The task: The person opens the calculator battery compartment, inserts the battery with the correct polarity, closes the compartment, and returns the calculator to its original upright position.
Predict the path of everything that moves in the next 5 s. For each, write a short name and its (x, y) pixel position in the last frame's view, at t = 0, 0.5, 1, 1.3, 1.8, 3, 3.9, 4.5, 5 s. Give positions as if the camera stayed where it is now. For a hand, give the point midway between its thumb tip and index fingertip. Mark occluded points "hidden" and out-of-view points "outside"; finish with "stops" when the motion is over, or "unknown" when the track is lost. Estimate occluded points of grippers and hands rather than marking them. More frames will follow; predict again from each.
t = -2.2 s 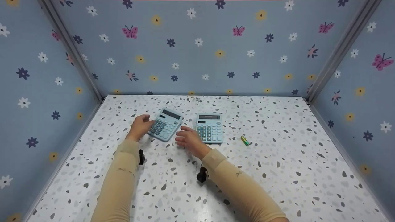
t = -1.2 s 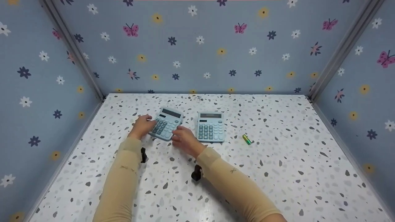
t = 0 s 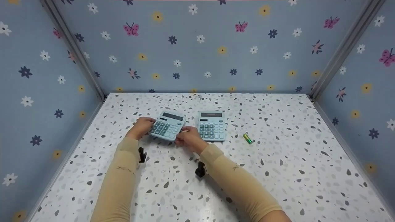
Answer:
light blue calculator: (167, 126) (172, 119) (178, 116) (182, 115) (190, 116) (207, 125) (215, 134) (218, 145) (219, 147)
left hand: (150, 120) (154, 114) (161, 109) (164, 109) (172, 110) (188, 120) (196, 127) (201, 133) (203, 135)
right hand: (174, 129) (180, 123) (187, 119) (191, 118) (198, 119) (215, 128) (226, 130) (229, 132) (229, 134)

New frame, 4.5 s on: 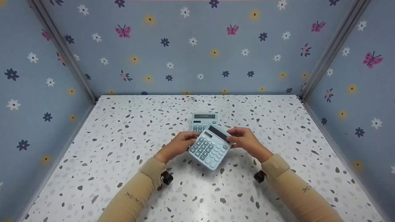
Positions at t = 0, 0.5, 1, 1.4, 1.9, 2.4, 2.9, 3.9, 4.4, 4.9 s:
light blue calculator: (211, 146) (212, 148) (215, 147) (216, 146) (217, 147) (218, 148) (219, 146) (212, 134) stops
left hand: (195, 135) (196, 136) (198, 138) (200, 145) (201, 150) (204, 152) (204, 147) (197, 132) (197, 131) (195, 127)
right hand: (222, 133) (222, 136) (223, 134) (224, 133) (225, 134) (224, 135) (225, 133) (226, 127) (225, 126) (223, 124)

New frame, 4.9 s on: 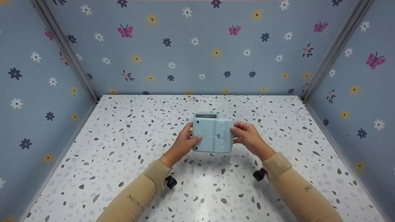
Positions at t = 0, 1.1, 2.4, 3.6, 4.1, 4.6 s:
right hand: (225, 124) (224, 122) (216, 126) (218, 127) stops

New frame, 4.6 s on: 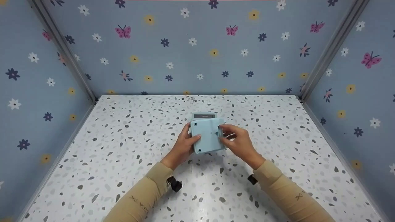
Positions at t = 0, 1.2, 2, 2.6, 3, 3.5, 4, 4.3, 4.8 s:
small light blue battery cover: (222, 133) (233, 126) (244, 124) (251, 123) (254, 124) (258, 125) (260, 128) (261, 130) (262, 134)
right hand: (215, 129) (228, 122) (239, 121) (246, 119) (249, 120) (253, 121) (255, 124) (256, 127) (257, 132)

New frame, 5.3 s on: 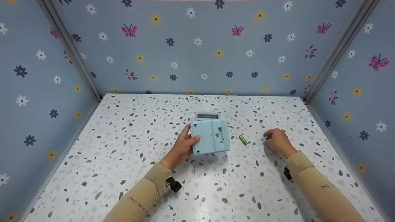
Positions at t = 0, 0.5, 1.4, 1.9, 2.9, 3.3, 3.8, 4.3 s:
right hand: (260, 136) (260, 137) (259, 135) (257, 132) (248, 132) (244, 132) (240, 133) (237, 134)

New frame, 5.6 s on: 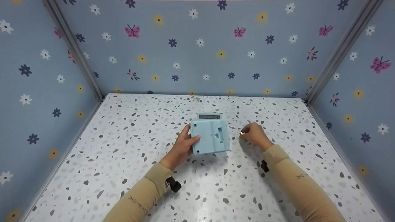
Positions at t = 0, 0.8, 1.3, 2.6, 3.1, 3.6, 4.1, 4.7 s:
green and yellow battery: (242, 134) (241, 127) (242, 126) (235, 131) (232, 131) (228, 133) (225, 134) (225, 135)
right hand: (236, 132) (236, 124) (236, 123) (230, 125) (227, 125) (223, 127) stops

